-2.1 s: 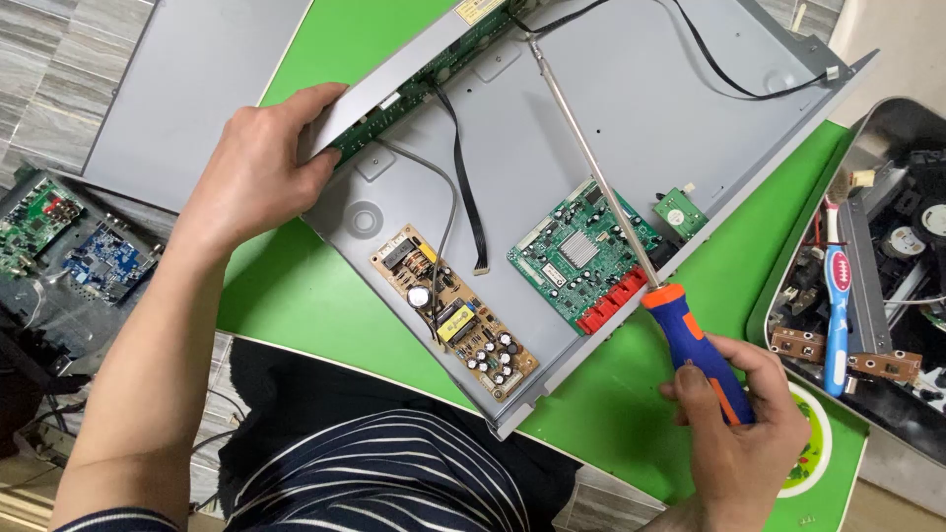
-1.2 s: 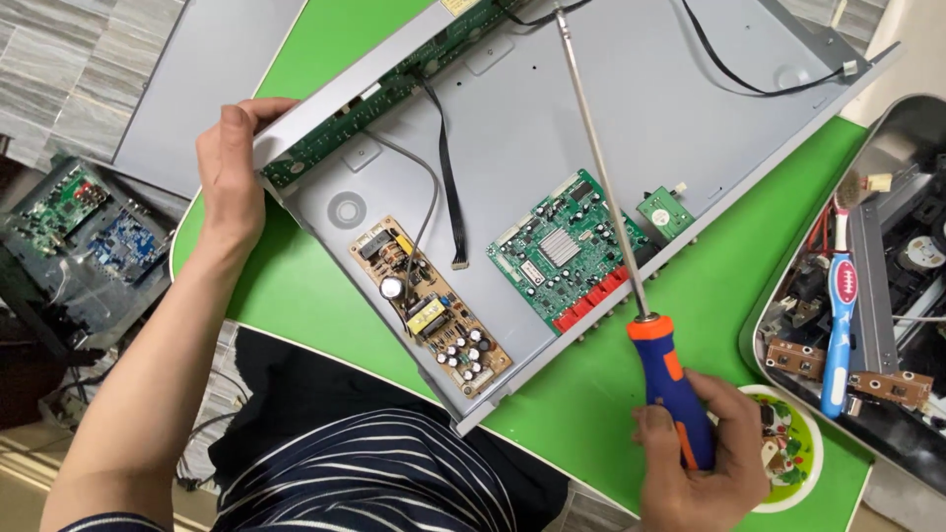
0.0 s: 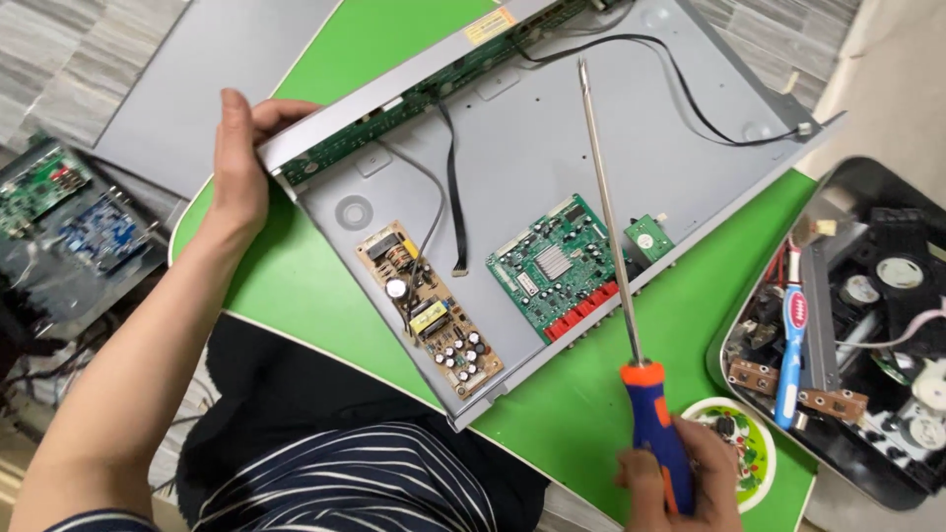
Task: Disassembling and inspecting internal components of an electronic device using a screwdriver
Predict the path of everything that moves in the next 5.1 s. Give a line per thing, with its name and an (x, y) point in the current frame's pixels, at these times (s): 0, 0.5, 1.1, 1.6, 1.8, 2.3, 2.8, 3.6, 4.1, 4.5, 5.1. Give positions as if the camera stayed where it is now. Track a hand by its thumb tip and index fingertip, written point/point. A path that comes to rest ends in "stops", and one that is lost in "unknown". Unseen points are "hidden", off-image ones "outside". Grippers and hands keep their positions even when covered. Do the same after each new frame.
blue and orange screwdriver: (640, 369) (680, 520) (655, 521) (647, 512) (636, 507) (776, 470) (785, 214) (832, 186) (836, 195) (825, 212) (865, 274)
open grey DVD player chassis with circuit boards: (520, 174) (553, 171) (553, 171) (553, 171) (553, 171) (553, 171) (553, 171) (556, 154) (554, 161) (531, 154) (492, 194)
left hand: (227, 100)/(321, 112) (366, 192)/(367, 155) (462, 299)/(488, 279) (460, 302)/(477, 293) (458, 299)/(475, 290) (412, 246)/(375, 145) (391, 142)/(362, 43) (659, 360)/(637, 283) (632, 326)/(638, 290) (611, 321)/(611, 295) (486, 347)/(505, 329)
right hand: (644, 461)/(682, 432) outside outside outside outside outside/(766, 479) (767, 302)/(762, 263) (757, 249)/(766, 227) (752, 263)/(770, 234) (750, 291)/(754, 249) (765, 349)/(794, 293)

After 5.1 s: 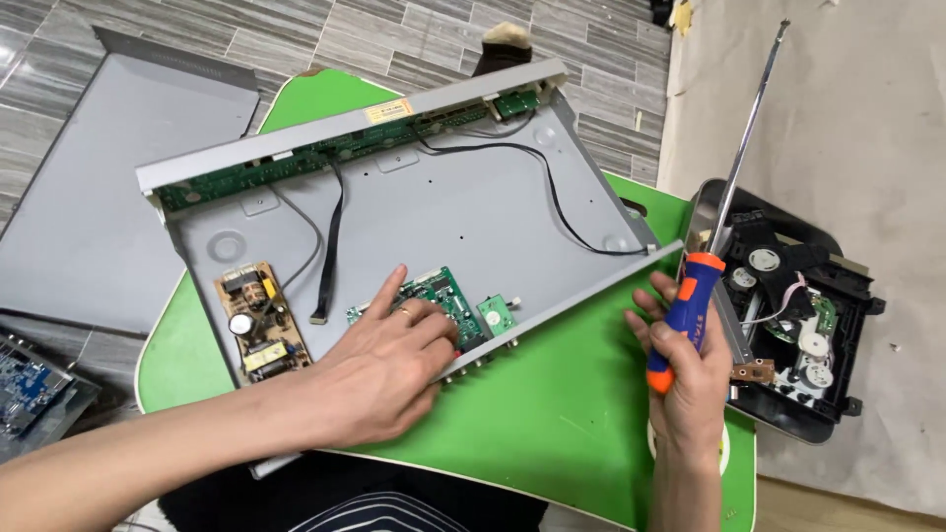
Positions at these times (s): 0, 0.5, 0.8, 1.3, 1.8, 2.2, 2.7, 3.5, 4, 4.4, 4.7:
blue and orange screwdriver: (707, 257) (680, 274) (670, 274) (626, 300) (600, 290) (561, 278) (550, 275) (543, 274) stops
open grey DVD player chassis with circuit boards: (402, 241) (426, 243) (452, 238) (422, 229) (425, 234) (418, 238) (416, 239) stops
left hand: (427, 384)/(441, 363) (414, 390)/(417, 365) (441, 370)/(425, 351) (417, 81)/(402, 58) (395, 118)/(418, 75) (409, 113)/(429, 73) (418, 109)/(429, 66) stops
right hand: (655, 331)/(667, 282) (644, 351)/(651, 306) (638, 350)/(643, 303) (633, 377)/(641, 331) (636, 354)/(634, 316) (600, 336)/(593, 303) (587, 328)/(581, 299) (577, 328)/(573, 297) (572, 328)/(570, 298) stops

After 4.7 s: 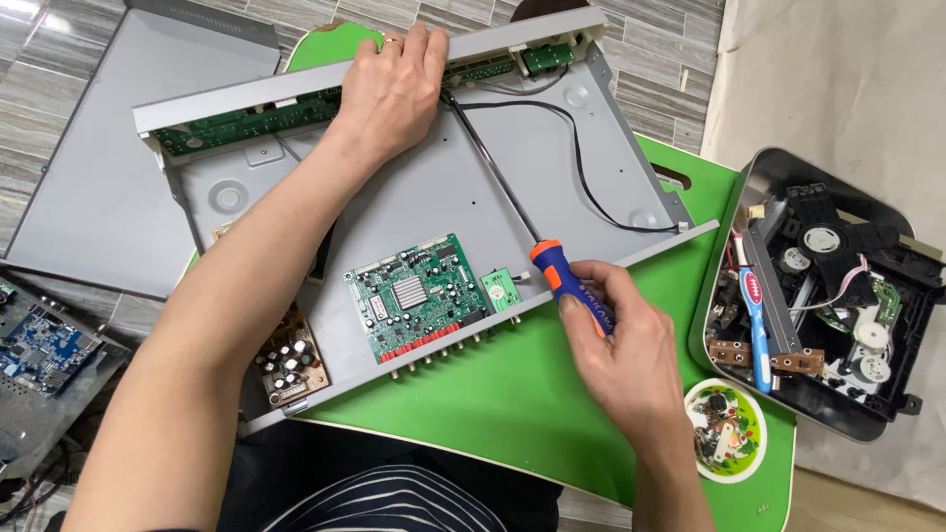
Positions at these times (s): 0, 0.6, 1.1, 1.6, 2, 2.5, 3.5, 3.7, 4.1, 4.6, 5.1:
blue and orange screwdriver: (542, 247) (540, 245) (532, 246) (543, 241) (543, 244) (549, 236) (554, 231) (541, 232) (542, 228) (571, 204) (577, 190)
left hand: (425, 66)/(429, 24) (424, 66)/(429, 22) (428, 63)/(434, 23) (432, 61)/(437, 29) (373, 50)/(367, 58) (349, 55)/(341, 69) (306, 96)/(301, 72) (301, 93)/(300, 75) (303, 94)/(304, 76) (326, 107)/(291, 82) (321, 114)/(298, 78)
right hand: (572, 307)/(578, 275) (571, 306)/(576, 274) (547, 327)/(570, 296) (567, 318)/(571, 297) (563, 332)/(596, 295) (575, 322)/(623, 296) (581, 314)/(639, 289) (569, 319)/(620, 294) (574, 320)/(634, 290) (605, 282)/(659, 229) (611, 267)/(678, 225)

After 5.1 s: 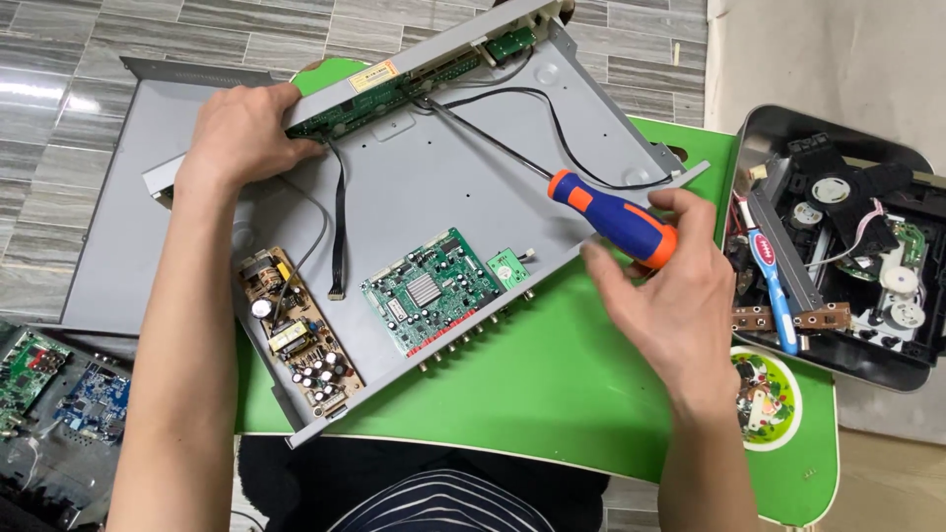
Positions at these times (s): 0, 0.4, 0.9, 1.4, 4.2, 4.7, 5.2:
blue and orange screwdriver: (557, 182) (560, 183) (563, 179) (572, 191) hidden hidden (746, 198)
open grey DVD player chassis with circuit boards: (415, 214) (414, 214) (415, 213) (415, 212) (377, 206) stops
left hand: (311, 151)/(285, 121) (308, 151)/(285, 121) (306, 150)/(283, 123) (308, 149)/(293, 113) (706, 358)/(702, 375) (558, 322)/(578, 291) (340, 128)/(344, 107)
right hand: (603, 251)/(661, 200) (617, 228)/(651, 210) (627, 216)/(655, 194) (609, 235)/(633, 208) unknown

